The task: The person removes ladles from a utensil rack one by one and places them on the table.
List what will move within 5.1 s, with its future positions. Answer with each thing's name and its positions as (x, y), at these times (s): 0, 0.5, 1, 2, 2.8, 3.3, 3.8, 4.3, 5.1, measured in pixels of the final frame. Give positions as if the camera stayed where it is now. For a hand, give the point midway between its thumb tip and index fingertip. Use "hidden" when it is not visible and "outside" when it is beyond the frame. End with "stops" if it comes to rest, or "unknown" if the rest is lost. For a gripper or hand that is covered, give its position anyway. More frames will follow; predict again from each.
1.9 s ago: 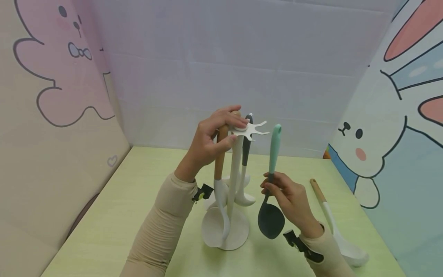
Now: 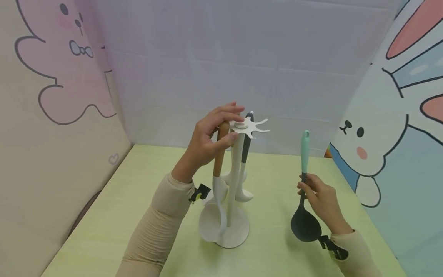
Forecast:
dark ladle with mint handle: (304, 186) (303, 190) (303, 194) (302, 203) (303, 208) (302, 213) stops
left hand: (238, 128) (237, 128) (243, 130) (252, 139) stops
right hand: (298, 181) (298, 183) (298, 185) (296, 192) (297, 198) (297, 204) (297, 207) stops

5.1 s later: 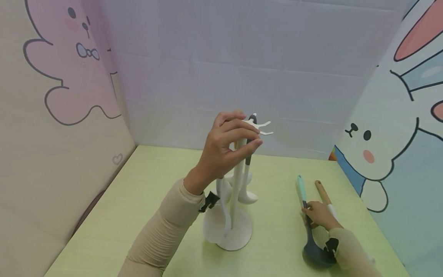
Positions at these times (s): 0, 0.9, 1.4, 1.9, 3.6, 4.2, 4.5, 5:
left hand: (258, 142) (250, 144) (244, 145) (239, 143) (230, 143) (230, 141) (229, 129) (226, 121)
right hand: (303, 212) (302, 213) (302, 213) (302, 214) (305, 210) (300, 194) (287, 183) (263, 177)

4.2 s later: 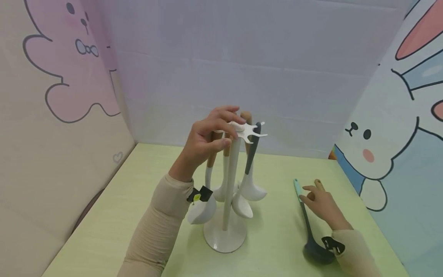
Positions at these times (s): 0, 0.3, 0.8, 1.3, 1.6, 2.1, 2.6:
left hand: (232, 141) (231, 128) (228, 120) (236, 123) (239, 123) (236, 120) unknown
right hand: (300, 193) (287, 181) (264, 176) (244, 181) (238, 184) (238, 186) unknown

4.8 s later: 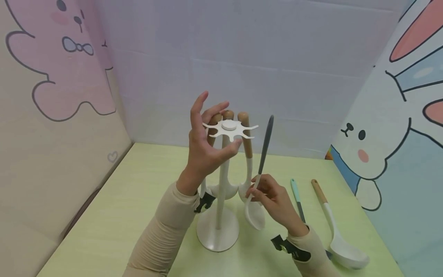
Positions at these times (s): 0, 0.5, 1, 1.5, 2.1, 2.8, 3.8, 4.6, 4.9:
white ladle with gray handle: (260, 173) (266, 174) (271, 172) (277, 173) (279, 180) (277, 192) (275, 204) (275, 207) (274, 208)
white rotating utensil rack: (222, 185) (222, 184) (218, 182) (217, 181) (216, 181) (214, 181) (215, 184) stops
left hand: (221, 117) (219, 117) (215, 115) (213, 114) stops
right hand: (251, 187) (258, 187) (265, 186) (271, 185) (274, 190) (274, 201) (273, 212) (273, 215) (272, 216)

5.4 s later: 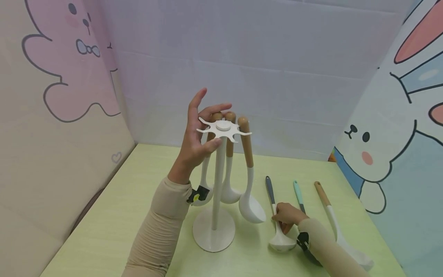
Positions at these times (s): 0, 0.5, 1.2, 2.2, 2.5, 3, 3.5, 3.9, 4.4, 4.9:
white ladle with gray handle: (276, 212) (275, 213) (276, 214) (269, 185) stops
white ladle with wooden handle: (251, 170) (251, 170) (251, 170) (251, 170) (251, 170) (242, 176) stops
left hand: (212, 114) (211, 114) (210, 110) (205, 108) (205, 107) (203, 107) (202, 107) (200, 108) (201, 115) (202, 115)
right hand: (274, 219) (274, 221) (277, 222) (257, 189) (249, 188) (238, 192) stops

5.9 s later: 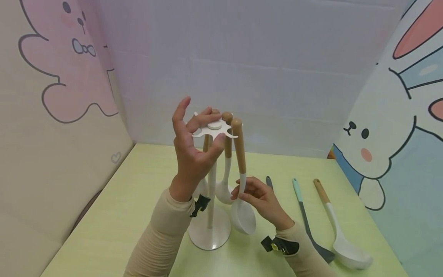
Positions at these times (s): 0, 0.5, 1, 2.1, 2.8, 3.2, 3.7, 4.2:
white ladle with wooden handle: (243, 176) (243, 176) (243, 174) (245, 174) (248, 176) (251, 177) (256, 176) (256, 179)
left hand: (204, 118) (217, 130) (216, 130) (213, 130) (209, 130) (207, 130) stops
right hand: (237, 189) (236, 189) (237, 188) (238, 188) (242, 191) (245, 191) (250, 189) (250, 188)

